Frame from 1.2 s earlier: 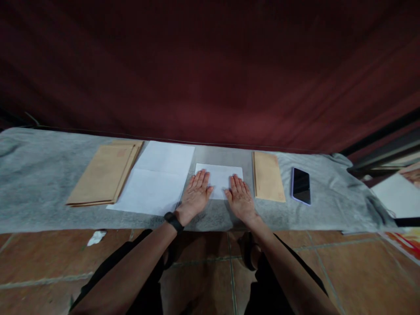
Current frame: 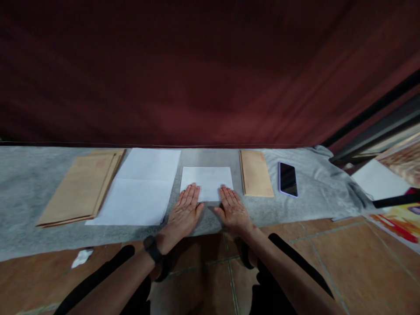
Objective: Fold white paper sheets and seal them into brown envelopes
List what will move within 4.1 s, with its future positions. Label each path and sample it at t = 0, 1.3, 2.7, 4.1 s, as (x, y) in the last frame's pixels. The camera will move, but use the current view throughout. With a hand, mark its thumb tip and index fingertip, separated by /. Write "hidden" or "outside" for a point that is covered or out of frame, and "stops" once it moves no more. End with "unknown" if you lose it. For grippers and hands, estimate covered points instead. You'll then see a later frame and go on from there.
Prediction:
left hand: (201, 205)/(199, 189) (196, 186)/(191, 174) (197, 180)/(192, 169) (205, 214)/(208, 196)
right hand: (216, 208)/(220, 190) (216, 191)/(223, 177) (220, 180)/(229, 170) (210, 212)/(210, 195)

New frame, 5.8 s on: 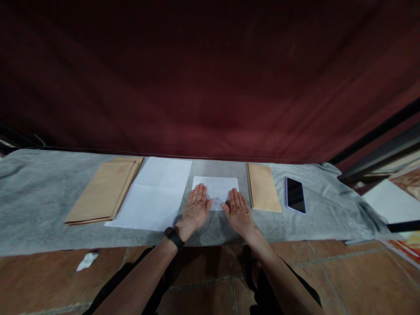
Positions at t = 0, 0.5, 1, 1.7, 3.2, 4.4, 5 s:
left hand: (210, 201)/(205, 189) (215, 195)/(216, 183) (210, 190)/(213, 180) (207, 189)/(203, 179) (210, 207)/(209, 194) (207, 206)/(206, 192) (213, 209)/(206, 193)
right hand: (223, 205)/(230, 193) (221, 188)/(221, 182) (215, 188)/(217, 180) (223, 189)/(231, 180) (230, 208)/(235, 194) (230, 213)/(235, 199) (236, 202)/(239, 198)

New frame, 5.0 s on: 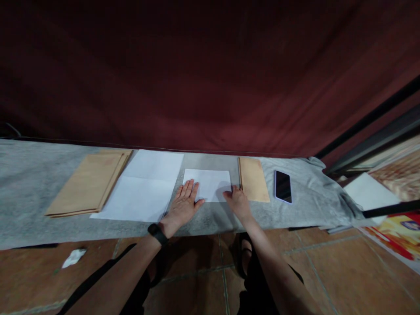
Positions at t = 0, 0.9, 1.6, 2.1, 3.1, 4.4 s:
left hand: (203, 200)/(197, 185) (180, 174)/(186, 172) (199, 197)/(201, 194) (199, 204)/(201, 198) (207, 208)/(208, 196) (209, 226)/(207, 204)
right hand: (226, 193)/(229, 190) (240, 192)/(235, 188) (233, 175)/(231, 171) (203, 216)/(200, 200) (211, 219)/(205, 205) (211, 221)/(212, 202)

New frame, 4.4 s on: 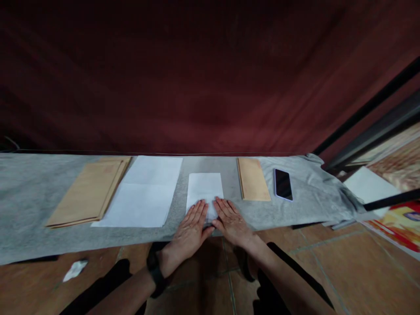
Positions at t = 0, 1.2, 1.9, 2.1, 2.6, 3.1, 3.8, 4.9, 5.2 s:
left hand: (212, 228)/(209, 206) (210, 194)/(211, 182) (208, 188)/(208, 177) (208, 189)/(210, 177) (202, 184)/(199, 174) (207, 201)/(210, 187) (197, 205)/(190, 191) (193, 214)/(203, 206) (192, 215)/(199, 204)
right hand: (213, 223)/(214, 204) (214, 201)/(216, 187) (213, 189)/(213, 179) (209, 186)/(210, 178) (215, 184)/(219, 174) (210, 200)/(210, 186) (218, 209)/(221, 193) (222, 218)/(214, 206) (222, 210)/(216, 209)

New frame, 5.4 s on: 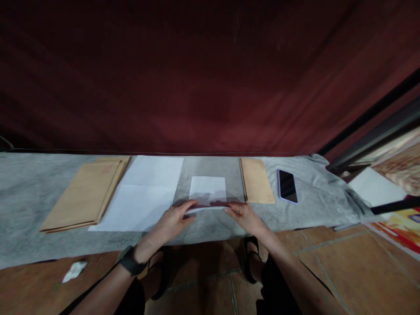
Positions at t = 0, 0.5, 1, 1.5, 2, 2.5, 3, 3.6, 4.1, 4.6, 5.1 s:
left hand: (193, 216)/(199, 205) (194, 202)/(191, 210) (193, 196)/(192, 200) (193, 192)/(192, 195) (194, 188)/(192, 196) (193, 188)/(192, 192) (192, 188)/(191, 191) (193, 188)/(189, 188) (216, 198)/(216, 185) (206, 195)/(203, 182) (206, 195)/(200, 182)
right hand: (225, 209)/(224, 216) (225, 204)/(228, 214) (224, 198)/(225, 201) (223, 195)/(226, 197) (223, 192)/(226, 194) (225, 187)/(228, 187) (201, 210)/(201, 193) (210, 203)/(211, 190) (216, 203)/(214, 189) (218, 200)/(222, 186) (216, 206)/(218, 190)

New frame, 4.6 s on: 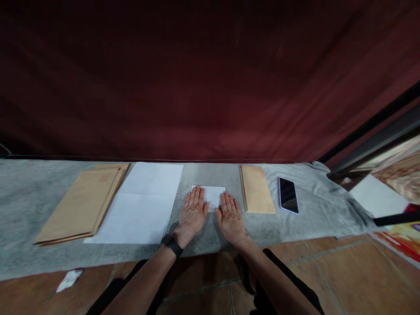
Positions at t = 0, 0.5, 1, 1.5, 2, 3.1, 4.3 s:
left hand: (206, 204)/(203, 190) (206, 205)/(200, 190) (207, 206)/(205, 192) (215, 223)/(216, 205) (214, 222)/(213, 205) (207, 201)/(205, 187) (211, 213)/(216, 197)
right hand: (218, 210)/(222, 195) (215, 216)/(218, 199) (214, 225)/(216, 207) (218, 224)/(218, 208) (218, 222)/(220, 206) (216, 202)/(219, 189) (212, 211)/(215, 196)

